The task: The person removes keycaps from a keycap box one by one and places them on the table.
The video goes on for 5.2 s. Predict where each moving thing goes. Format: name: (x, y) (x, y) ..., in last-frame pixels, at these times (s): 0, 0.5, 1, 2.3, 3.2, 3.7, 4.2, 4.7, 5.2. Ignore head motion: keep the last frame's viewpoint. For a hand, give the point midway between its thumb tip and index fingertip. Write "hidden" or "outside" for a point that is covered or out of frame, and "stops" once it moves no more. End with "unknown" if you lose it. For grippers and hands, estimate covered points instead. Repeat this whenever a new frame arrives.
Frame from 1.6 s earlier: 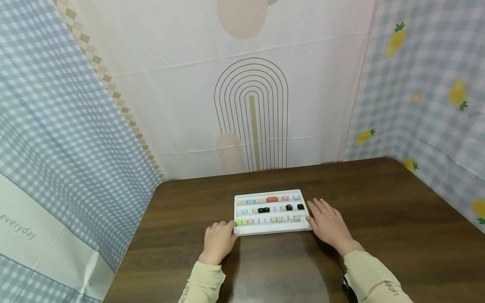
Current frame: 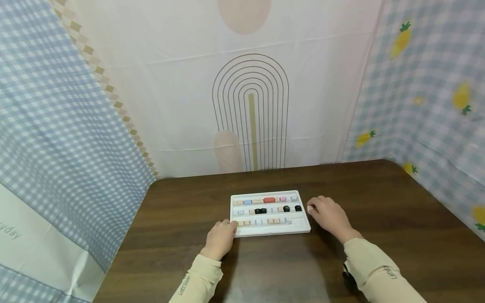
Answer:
peach keycap: (310, 209) (327, 220) stops
white keycap: (288, 221) (288, 221) (288, 221) (287, 219) (318, 218) stops
right hand: (310, 209) (326, 222) (326, 220) (288, 219) (319, 217) (317, 219) (291, 215) (283, 220) (283, 220)

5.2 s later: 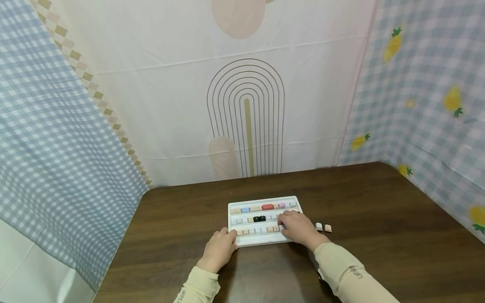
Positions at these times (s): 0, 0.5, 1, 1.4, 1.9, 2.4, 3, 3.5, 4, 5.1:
white keycap: (282, 227) (290, 218) (322, 217) (322, 220) stops
peach keycap: (276, 229) (276, 229) (276, 229) (276, 229) (276, 229) (276, 229) (275, 228) (279, 222) (320, 209) (332, 221)
right hand: (283, 227) (292, 218) (321, 216) (323, 220) (310, 214) (281, 224) (277, 228) (281, 221) (319, 211) (327, 212)

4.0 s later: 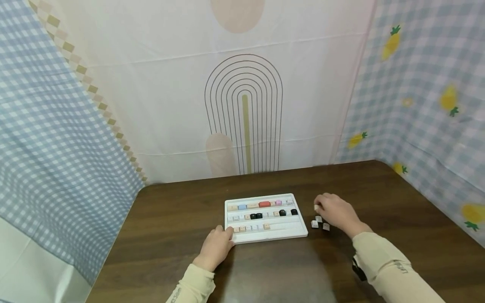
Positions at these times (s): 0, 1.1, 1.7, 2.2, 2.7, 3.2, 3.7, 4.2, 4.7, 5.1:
peach keycap: (317, 207) (329, 219) stops
peach keycap: (267, 226) (267, 226) (267, 226) (266, 226) (266, 226) (297, 210) (335, 224) (334, 227) stops
right hand: (316, 209) (323, 210) (273, 221) (266, 224) (267, 223) (297, 211) (333, 224) (334, 228) (307, 216) (272, 223)

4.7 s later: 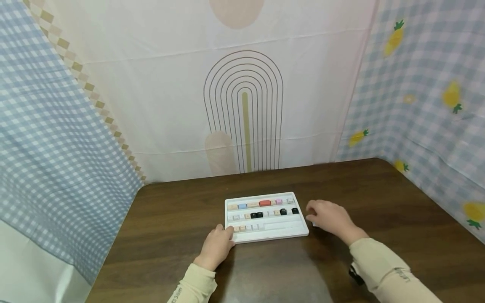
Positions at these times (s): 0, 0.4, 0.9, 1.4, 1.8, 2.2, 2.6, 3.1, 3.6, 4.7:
white keycap: (261, 226) (261, 226) (260, 226) (268, 214) (305, 211) (320, 229) stops
right hand: (308, 215) (272, 222) (264, 224) (270, 216) (304, 212) (320, 230) (321, 231) (304, 221) (264, 223) (263, 219)

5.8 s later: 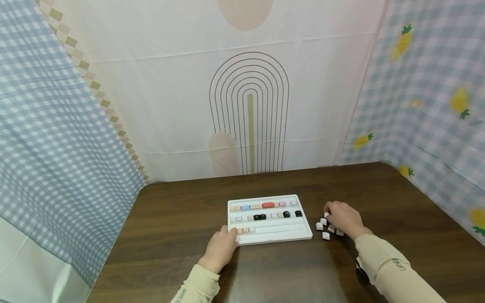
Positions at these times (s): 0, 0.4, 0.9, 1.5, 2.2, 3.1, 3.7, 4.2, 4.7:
white keycap: (252, 230) (252, 230) (252, 230) (251, 229) (261, 220) (336, 215) stops
right hand: (328, 215) (321, 211) (267, 220) (254, 228) (264, 219) (336, 215) (305, 204) (253, 225) (248, 227)

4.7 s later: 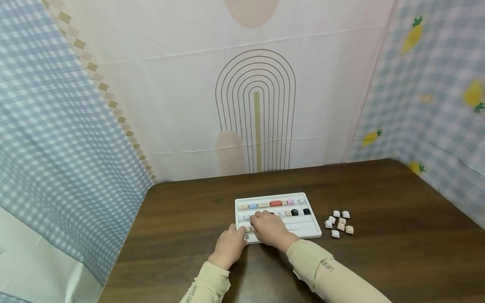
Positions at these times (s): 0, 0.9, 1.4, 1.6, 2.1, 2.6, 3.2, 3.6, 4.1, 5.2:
peach keycap: (253, 228) (293, 202) (322, 213) stops
peach keycap: (248, 229) (248, 229) (248, 229) (248, 229) (248, 229) (248, 229) (247, 227) (254, 220) (304, 198) hidden
right hand: (256, 225) (292, 203) (322, 212) (323, 213) (296, 208) (253, 227) (249, 225) (256, 219) (302, 198) (323, 204)

